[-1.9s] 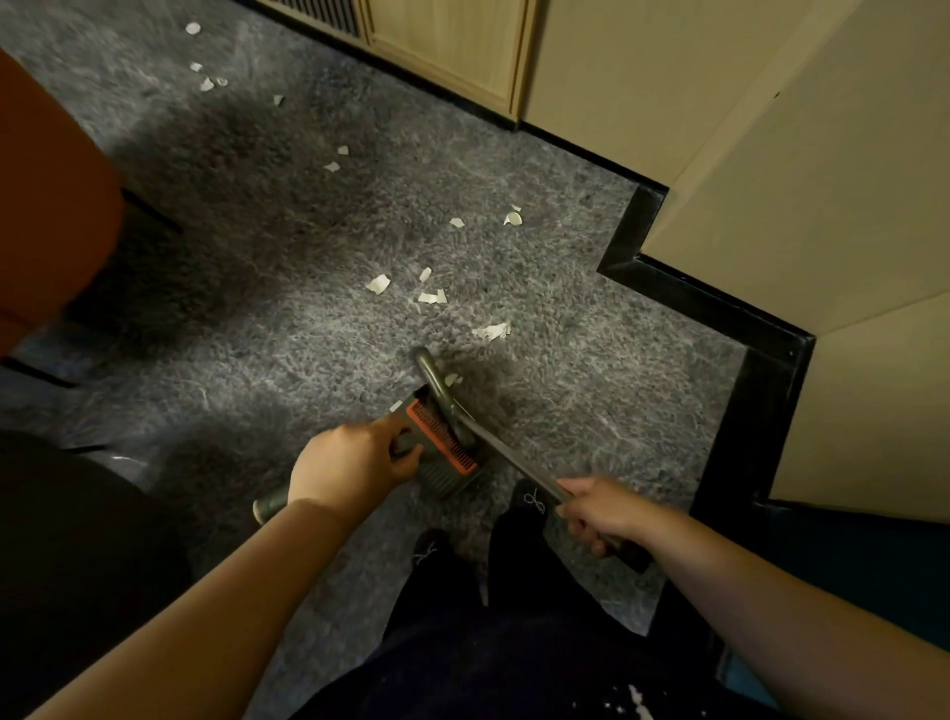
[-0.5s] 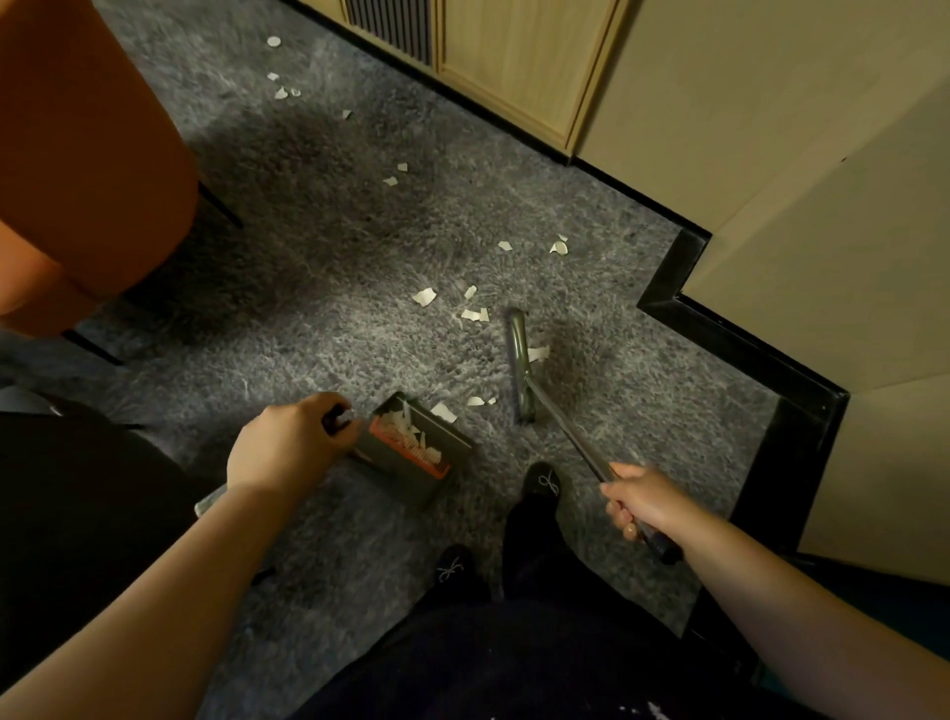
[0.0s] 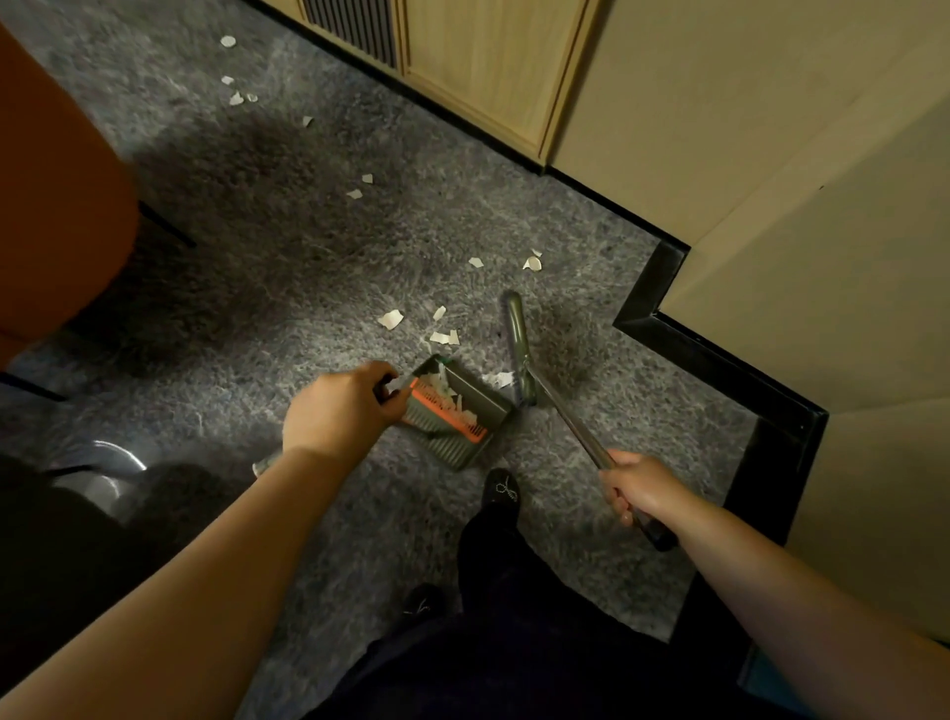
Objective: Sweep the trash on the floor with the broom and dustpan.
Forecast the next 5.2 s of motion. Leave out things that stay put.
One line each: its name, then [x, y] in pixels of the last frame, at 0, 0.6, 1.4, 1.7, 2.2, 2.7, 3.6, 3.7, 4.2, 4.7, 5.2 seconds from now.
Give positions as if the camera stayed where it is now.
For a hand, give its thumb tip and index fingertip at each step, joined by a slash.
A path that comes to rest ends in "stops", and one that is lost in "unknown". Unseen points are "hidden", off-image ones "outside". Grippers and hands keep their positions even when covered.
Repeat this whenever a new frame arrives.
long-handled broom: [552, 396] [578, 337] [478, 378] [414, 409] [422, 385] [444, 298] [415, 241] [405, 250] [372, 297] [407, 269] [488, 219]
green dustpan with orange comb: [448, 413] [449, 354] [365, 392] [341, 411] [331, 415] [312, 325] [308, 280] [307, 278] [303, 293] [302, 315] [356, 257]
left hand: [408, 391]/[394, 374] [401, 334]/[387, 320] [346, 358]/[337, 347] [326, 381]/[317, 368] [286, 392]/[276, 377] [266, 308]/[250, 296] [264, 294]/[248, 280] [266, 289]/[251, 274] [269, 283]/[255, 282] [256, 321]/[240, 312] [298, 226]/[282, 218]
right hand: [601, 481]/[587, 466] [619, 390]/[608, 386] [518, 434]/[512, 428] [469, 467]/[459, 454] [479, 457]/[482, 431] [498, 351]/[505, 334] [463, 277]/[454, 277] [453, 281]/[442, 279] [453, 314]/[434, 308] [480, 307]/[467, 295] [535, 262]/[542, 252]

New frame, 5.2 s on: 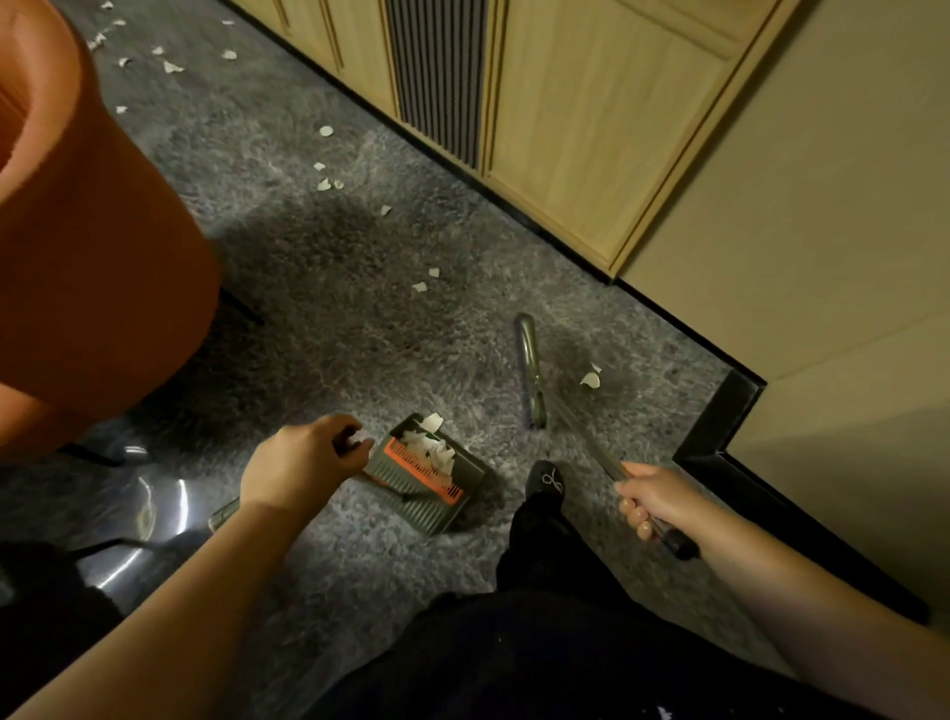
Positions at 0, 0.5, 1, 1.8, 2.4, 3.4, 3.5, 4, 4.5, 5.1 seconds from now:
long-handled broom: [566, 416] [654, 340] [686, 311] [608, 309] [571, 303] [555, 290] [562, 289] [573, 275] [559, 285] [577, 284]
green dustpan with orange comb: [423, 474] [536, 327] [572, 285] [549, 268] [531, 275] [514, 257] [516, 255] [517, 254] [522, 256] [526, 268]
left hand: [368, 440]/[353, 422] [493, 311]/[482, 296] [535, 255]/[526, 246] [518, 243]/[513, 238] [508, 248]/[502, 245] [484, 241]/[480, 233] [486, 239]/[481, 232] [482, 248]/[480, 238] [505, 250]/[494, 240] [510, 245]/[497, 243]
right hand: [617, 487]/[622, 460] [696, 397]/[686, 391] [724, 360]/[710, 359] [638, 356]/[631, 356] [619, 356]/[604, 359] [596, 337]/[592, 332] [609, 343]/[602, 335] [596, 322]/[589, 320] [596, 329]/[585, 323] [639, 325]/[625, 319]

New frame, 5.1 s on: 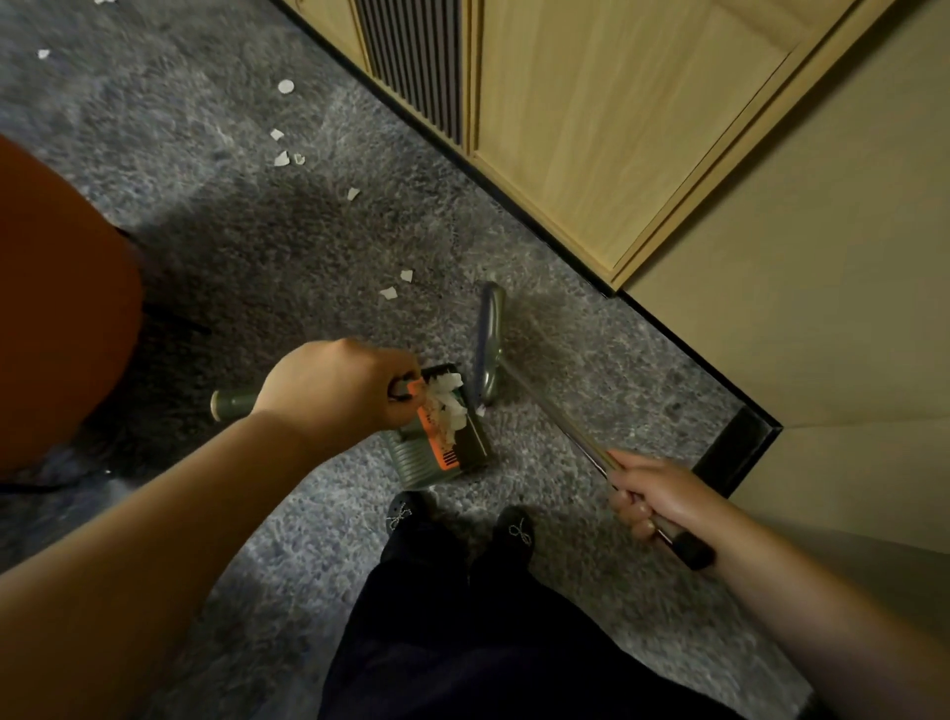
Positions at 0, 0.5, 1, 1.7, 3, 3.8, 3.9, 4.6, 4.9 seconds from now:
long-handled broom: [534, 393] [530, 387] [513, 413] [498, 434] [441, 247] [396, 196] [390, 200] [381, 166] [351, 178]
green dustpan with orange comb: [436, 428] [433, 433] [427, 441] [417, 455] [282, 283] [309, 180] [309, 177] [284, 188] [253, 187]
left hand: [414, 392]/[395, 387] [410, 407]/[384, 411] [397, 416]/[379, 413] [395, 415]/[372, 423] [231, 250]/[212, 257] [272, 147]/[253, 154] [274, 145]/[255, 152] [235, 193]/[220, 189] [213, 177]/[201, 181]
right hand: [607, 475]/[595, 447] [572, 449]/[561, 428] [583, 494]/[573, 460] [562, 512]/[548, 482] [495, 291]/[507, 275] [452, 208]/[449, 204] [454, 206]/[448, 204] [440, 187]/[444, 181] [403, 198]/[409, 192]

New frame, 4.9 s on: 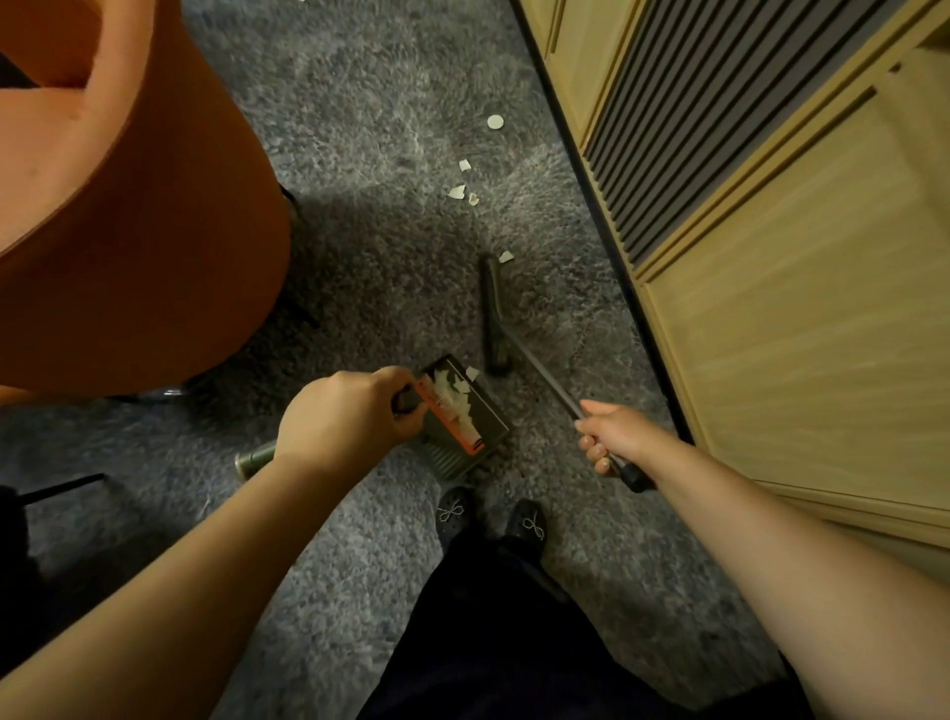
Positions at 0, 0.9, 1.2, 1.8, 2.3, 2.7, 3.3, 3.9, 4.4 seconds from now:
long-handled broom: [534, 364] [520, 351] [555, 296] [593, 153] [540, 124] [491, 116] [524, 100] [474, 99] [500, 86]
green dustpan with orange comb: [451, 417] [431, 393] [441, 302] [483, 132] [461, 87] [440, 76] [422, 59] [415, 54] [406, 48]
left hand: [419, 398]/[404, 382] [387, 364]/[370, 348] [395, 290]/[374, 274] [445, 111]/[427, 103] [438, 37]/[422, 41] [429, 32]/[414, 34] [392, 11]/[387, 6] [394, 22]/[389, 17] [388, 24]/[383, 19]
right hand: [579, 427]/[583, 402] [585, 424]/[589, 395] [601, 370]/[609, 348] [635, 191]/[639, 187] [567, 159]/[573, 159] [544, 151]/[551, 155] [555, 141]/[568, 145] [523, 132]/[531, 139] [529, 124]/[541, 127]

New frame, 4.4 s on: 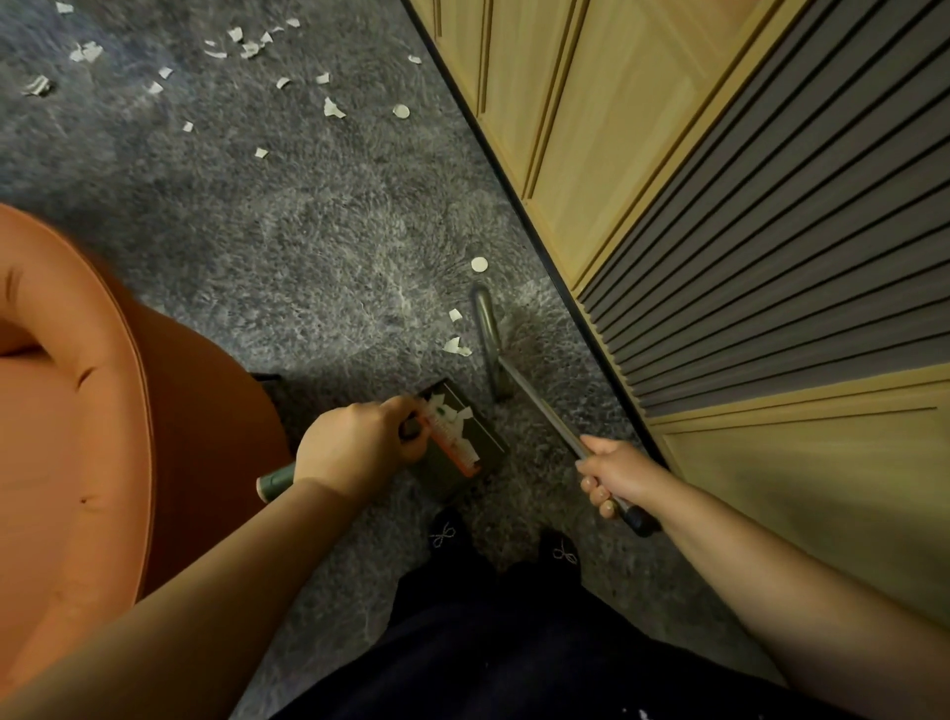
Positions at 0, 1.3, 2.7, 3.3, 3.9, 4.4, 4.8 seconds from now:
long-handled broom: [534, 396] [541, 307] [538, 177] [471, 227] [460, 205] [436, 222] [418, 222]
green dustpan with orange comb: [448, 441] [434, 356] [437, 200] [412, 206] [403, 218] [383, 221] [377, 227]
left hand: [427, 424]/[416, 401] [396, 322]/[377, 314] [398, 181]/[381, 178] [385, 183]/[367, 185] [381, 202]/[364, 200] [358, 206]/[343, 202] [351, 225]/[338, 222]
right hand: [581, 463]/[585, 434] [588, 351]/[593, 334] [578, 201]/[570, 204] [537, 237]/[524, 232] [525, 226]/[511, 218] [487, 242]/[480, 232] [500, 236]/[489, 229]

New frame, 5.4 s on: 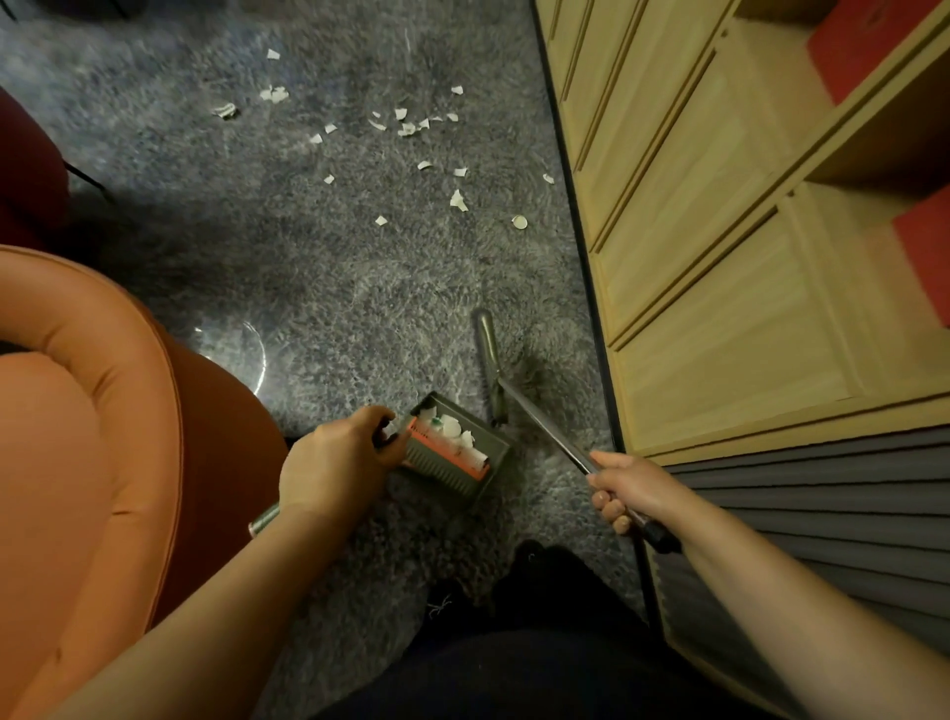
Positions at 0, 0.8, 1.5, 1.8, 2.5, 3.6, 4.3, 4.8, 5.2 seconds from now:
long-handled broom: [534, 414] [542, 217] [534, 120] [556, 87] [533, 55] outside outside outside outside
green dustpan with orange comb: [447, 448] [461, 199] [439, 66] [456, 18] outside outside outside outside outside
left hand: [408, 427]/[390, 405] [416, 193]/[396, 176] [407, 55]/[393, 45] [423, 18]/[410, 5] outside outside outside outside outside
right hand: [589, 480]/[589, 450] [583, 263]/[586, 256] [558, 147]/[568, 150] [574, 112]/[575, 121] [541, 78]/[533, 73] outside/[522, 3] [571, 9]/[564, 12] outside outside

